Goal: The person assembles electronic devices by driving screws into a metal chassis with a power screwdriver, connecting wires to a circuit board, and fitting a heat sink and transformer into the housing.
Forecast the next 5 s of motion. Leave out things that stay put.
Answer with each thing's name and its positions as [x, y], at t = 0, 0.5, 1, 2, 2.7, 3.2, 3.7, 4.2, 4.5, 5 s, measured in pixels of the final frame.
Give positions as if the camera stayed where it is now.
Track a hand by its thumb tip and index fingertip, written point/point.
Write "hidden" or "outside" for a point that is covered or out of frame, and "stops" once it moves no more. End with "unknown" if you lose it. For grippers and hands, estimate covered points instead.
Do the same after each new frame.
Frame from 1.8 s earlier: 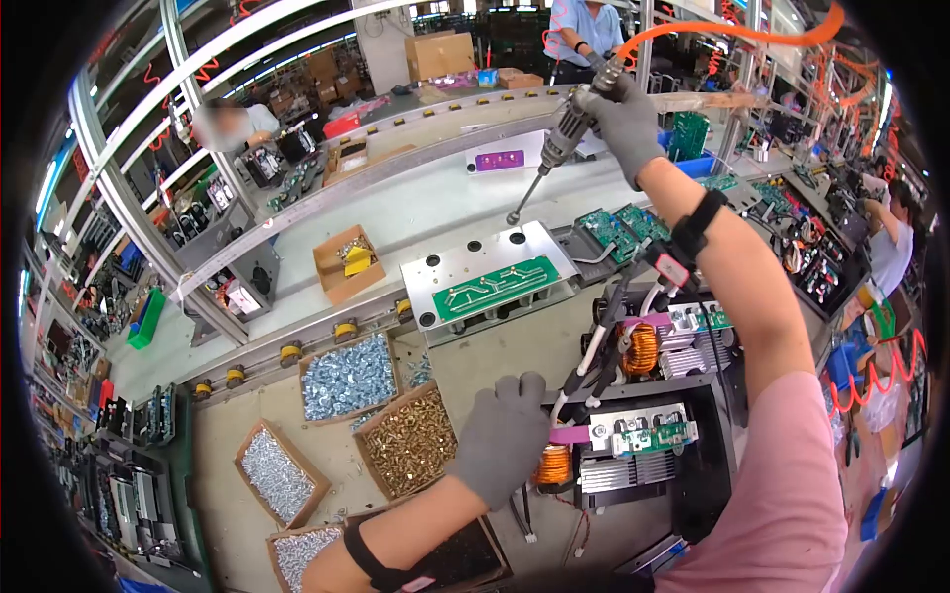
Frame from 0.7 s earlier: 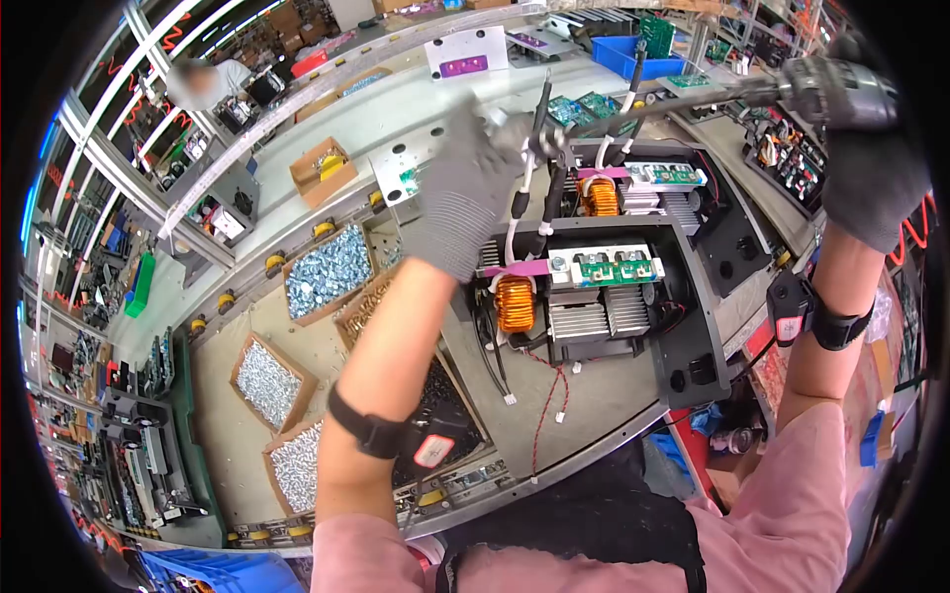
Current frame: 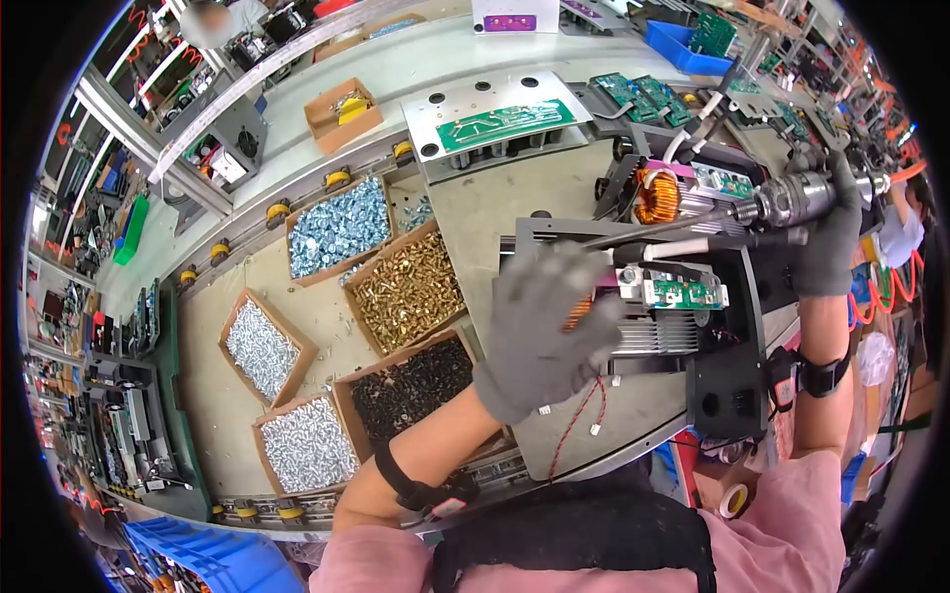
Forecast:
gray pneumatic driver with long socket shaft: [794, 199] [760, 247] [764, 261] hidden [805, 169] [798, 181] [796, 188] hidden outside outside
black metal chassis with heat sink and coil: [653, 311] [627, 309] [635, 315] stops
left hand: [608, 327]/[613, 284] [503, 258]/[516, 216] [500, 262]/[516, 214] [753, 205]/[757, 170] [640, 179]/[643, 128] [636, 172]/[643, 118] [636, 175]/[641, 119] [456, 98]/[452, 78] [298, 231]/[302, 191] [282, 267]/[284, 243]
right hand: [836, 160]/[818, 159] [793, 229]/[774, 214] [798, 237]/[773, 222] unknown

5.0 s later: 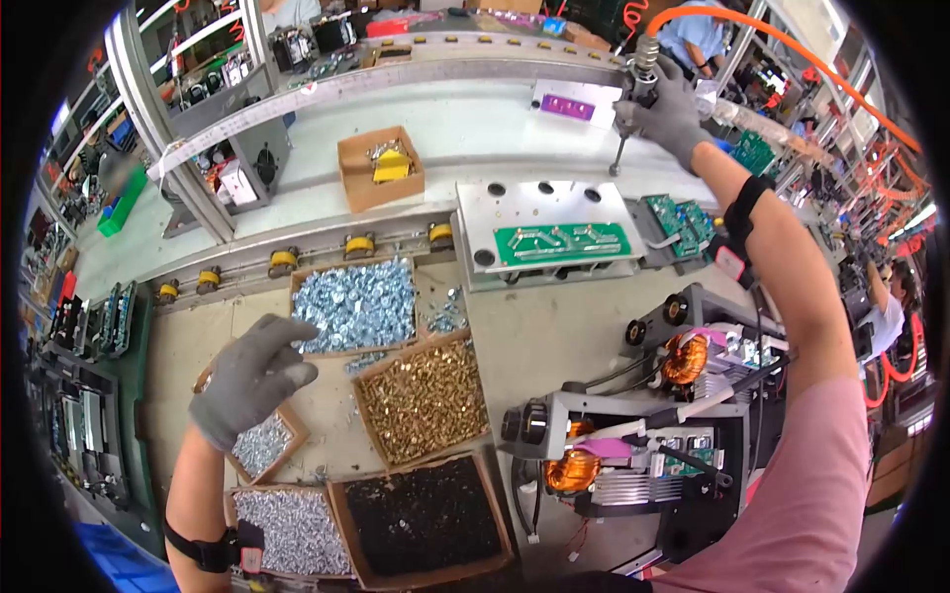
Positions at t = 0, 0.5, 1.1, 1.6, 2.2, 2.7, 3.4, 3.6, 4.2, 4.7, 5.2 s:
gray pneumatic driver with long socket shaft: [635, 96] [620, 132] [661, 259] stops
red pneumatic screwdriver: hidden hidden [811, 553] [778, 509] outside outside [736, 586] [739, 587] [843, 442] [824, 446] [815, 459]
short white cable with black sleeve and ring lug: [683, 457] hidden hidden hidden hidden hidden hidden hidden [646, 430] [664, 429] [664, 420]
left hand: [305, 375]/[308, 340] [415, 441]/[422, 412] [429, 409]/[438, 398] [387, 382]/[386, 358] [612, 532]/[610, 514] [608, 541]/[617, 532] [629, 542]/[629, 543] [637, 548]/[630, 546] [675, 483]/[667, 400] [668, 454]/[648, 403] [658, 411]/[648, 388]
right hand: [617, 104]/[638, 59] [691, 145]/[693, 102] unknown

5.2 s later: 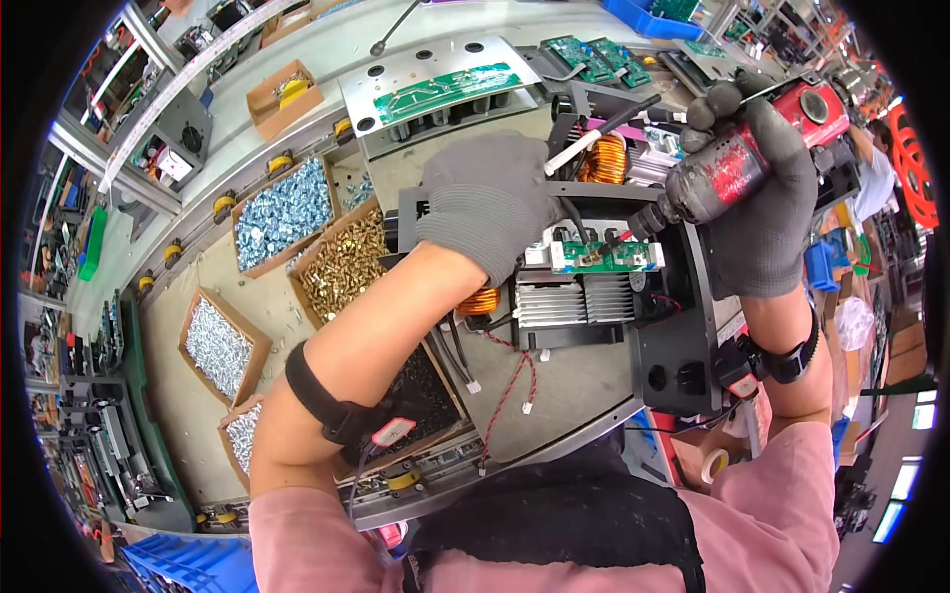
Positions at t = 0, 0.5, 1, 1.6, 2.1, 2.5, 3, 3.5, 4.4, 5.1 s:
red pneumatic screwdriver: [738, 160] [724, 177] [713, 156] [713, 145] [907, 222] hidden hidden hidden [795, 174] [774, 165]
long white cable with black sleeve and ring lug: [572, 151] [572, 151] [572, 151] [572, 151] [572, 151] [572, 151] [572, 151] [575, 166] [580, 187] [579, 189]
left hand: [543, 194]/[526, 174] [530, 187]/[519, 179] [571, 209]/[533, 183] [573, 211]/[557, 185] [530, 164]/[541, 151] [598, 161]/[609, 209] [667, 201]/[637, 229] [659, 99]/[636, 85] [602, 210]/[579, 193] [628, 220]/[576, 185]
right hand: [770, 108]/[722, 90] [685, 230]/[670, 74] [671, 169]/[632, 48] [670, 158]/[624, 57] unknown

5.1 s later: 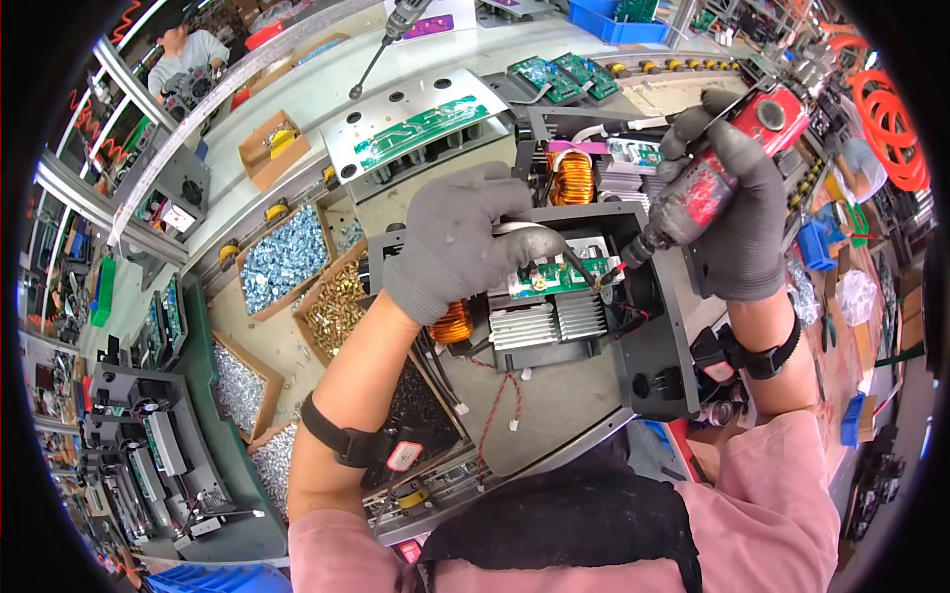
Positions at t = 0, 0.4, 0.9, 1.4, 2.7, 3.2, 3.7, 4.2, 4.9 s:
red pneumatic screwdriver: [720, 169] [723, 174] [715, 188] [706, 181] [701, 136] [844, 125] [810, 105] [819, 106] [759, 102]
long white cable with black sleeve and ring lug: [520, 227] [520, 218] [539, 246] [552, 235] stops
left hand: [566, 252]/[520, 221] [561, 238]/[516, 212] [533, 250]/[504, 238] [540, 224]/[501, 210] [464, 230]/[461, 214] [622, 87]/[629, 109] [639, 82]/[644, 98] [661, 83]/[669, 103] [627, 145]/[618, 114]
right hand: [728, 128]/[684, 123] [738, 131]/[699, 108] [672, 196]/[664, 94] [672, 179]/[662, 90] [657, 155]/[635, 96] [848, 117]/[834, 55] [819, 103]/[821, 65] [829, 114]/[832, 63] [771, 75]/[757, 72]

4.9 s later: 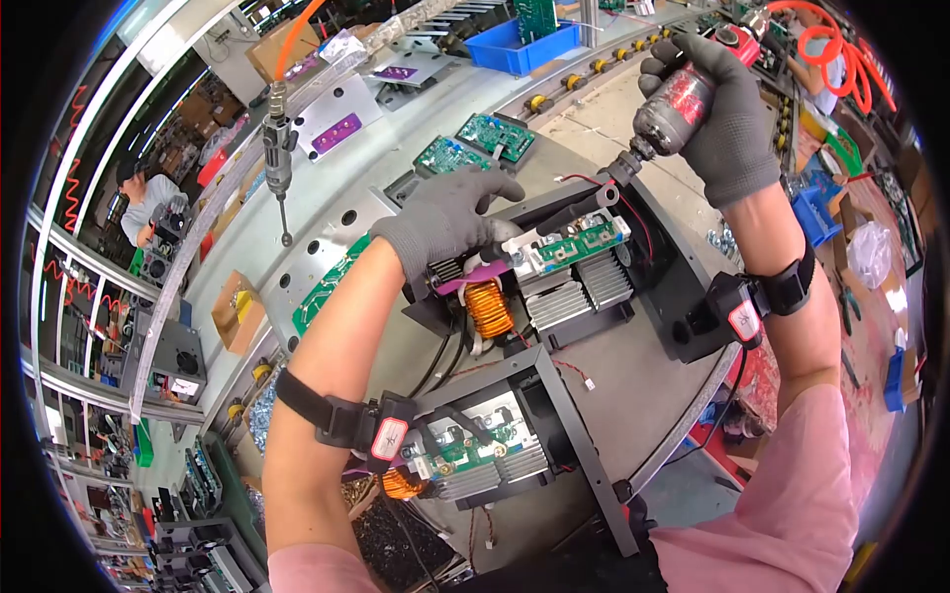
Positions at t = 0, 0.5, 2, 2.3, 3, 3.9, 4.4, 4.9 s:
red pneumatic screwdriver: [687, 95] [656, 104] [648, 259] [567, 136] [544, 156] hidden [914, 253] [857, 106]
short white cable with black sleeve and ring lug: [512, 230] [506, 253] hidden [529, 219] [536, 224] hidden hidden hidden
left hand: [523, 246]/[511, 194] [524, 236]/[509, 204] [514, 222]/[506, 206] [514, 226]/[507, 210] [501, 244]/[535, 224] [492, 160]/[514, 180] [523, 159]/[549, 206] [497, 186]/[509, 190]
right hand: [691, 43]/[669, 48] [646, 46]/[626, 55] [581, 258]/[577, 166] [529, 129]/[511, 95] [495, 129]/[496, 102] unknown

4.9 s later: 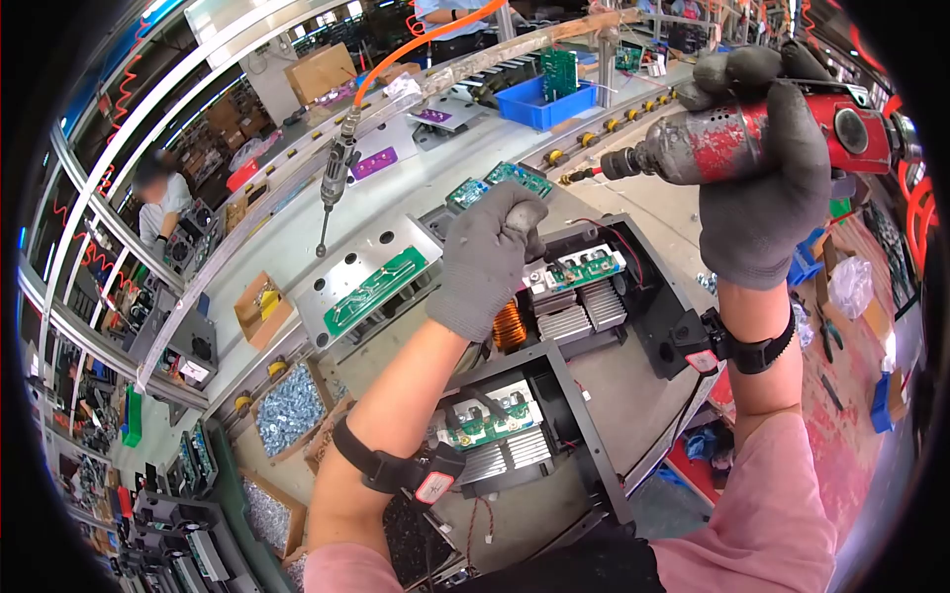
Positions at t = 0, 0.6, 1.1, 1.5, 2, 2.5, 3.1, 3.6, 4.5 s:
red pneumatic screwdriver: [750, 139] [686, 138] [579, 211] [627, 170] [640, 174] [594, 203] [576, 208] [606, 201] [757, 433]
black metal chassis with heat sink and coil: [497, 437] [497, 437] [497, 437] [497, 437] [497, 437] [497, 437] [497, 437] [497, 437] [458, 426]
long white cable with black sleeve and ring lug: hidden hidden [532, 244] [586, 233] [584, 237] [585, 242] [549, 242] [531, 240] [531, 240]
left hand: [531, 210]/[538, 215] [519, 205]/[507, 210] [539, 203]/[542, 228] [584, 255]/[574, 246] [569, 258]/[554, 241] [554, 237]/[548, 228] [520, 264]/[509, 259] [507, 263]/[503, 241] [341, 386]/[329, 364]
right hand: [800, 110]/[766, 60] [760, 94]/[732, 33] [596, 199]/[606, 101] [640, 139]/[627, 109] [643, 136]/[631, 136] [592, 149]/[584, 140] [572, 150]/[571, 138] [634, 117]/[632, 94] [702, 337]/[676, 328]

